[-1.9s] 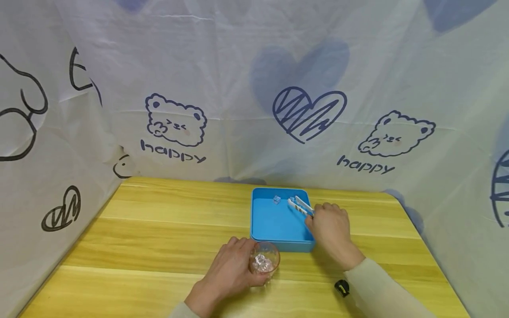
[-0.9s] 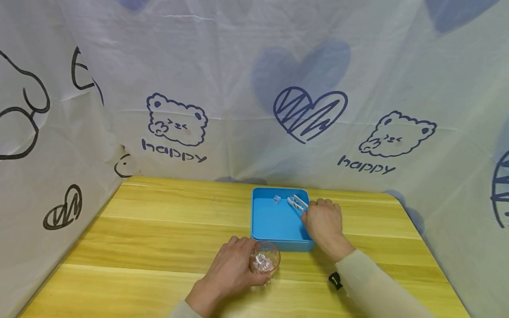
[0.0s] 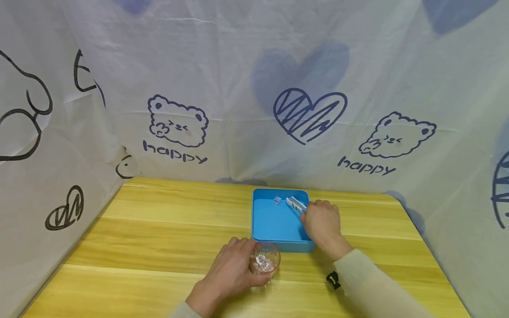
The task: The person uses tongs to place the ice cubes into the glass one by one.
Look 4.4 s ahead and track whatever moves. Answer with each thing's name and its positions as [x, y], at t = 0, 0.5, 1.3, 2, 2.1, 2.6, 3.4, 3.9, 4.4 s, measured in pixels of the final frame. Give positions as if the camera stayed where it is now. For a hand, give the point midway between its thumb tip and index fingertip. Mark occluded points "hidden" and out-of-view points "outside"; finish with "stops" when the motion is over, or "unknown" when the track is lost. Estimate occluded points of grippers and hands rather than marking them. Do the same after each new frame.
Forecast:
white tongs: [299, 207] [302, 216] [295, 236] [290, 266] [290, 265] [290, 265] [290, 266] [296, 238] [292, 207]
clear ice cube: [289, 201] [289, 208] [276, 224] [264, 254] [265, 253] [264, 254] [263, 258] hidden hidden
right hand: [303, 213] [308, 223] [307, 247] [299, 271] [300, 271] [302, 270] [301, 271] [305, 244] [300, 215]

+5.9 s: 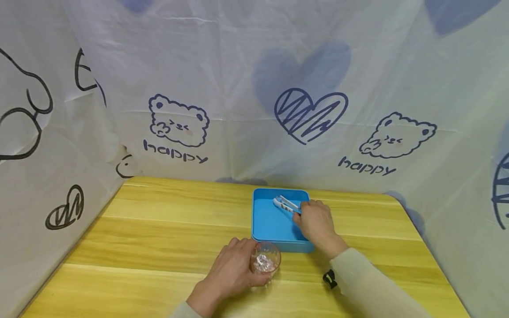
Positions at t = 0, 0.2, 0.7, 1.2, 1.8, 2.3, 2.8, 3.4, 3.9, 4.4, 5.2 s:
white tongs: [289, 207] [288, 206] [291, 213] [294, 232] [291, 262] [291, 262] [291, 263] [291, 262] [291, 263] [304, 229] [304, 212]
clear ice cube: [278, 201] [277, 200] [276, 205] [275, 221] [265, 252] [265, 253] [264, 255] hidden hidden hidden hidden
right hand: [296, 212] [295, 213] [298, 221] [305, 240] [303, 265] [303, 267] [304, 268] [303, 267] [304, 267] [313, 236] [309, 219]

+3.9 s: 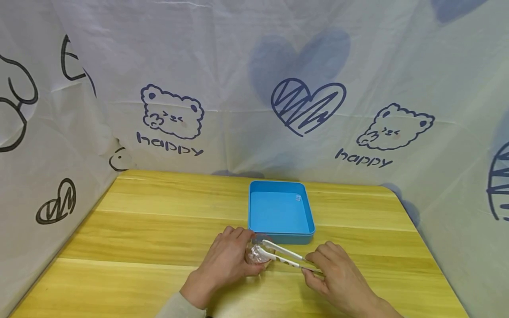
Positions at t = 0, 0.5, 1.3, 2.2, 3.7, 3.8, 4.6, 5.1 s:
white tongs: [287, 256] [300, 223] [300, 205] [297, 199] [289, 241] [286, 245] [284, 259] [284, 259]
clear ice cube: [297, 198] [297, 198] [297, 198] [291, 192] [264, 230] [262, 235] [258, 249] [258, 248]
right hand: [300, 259] [310, 229] [306, 212] [304, 207] [300, 248] [299, 253] [295, 263] [294, 264]

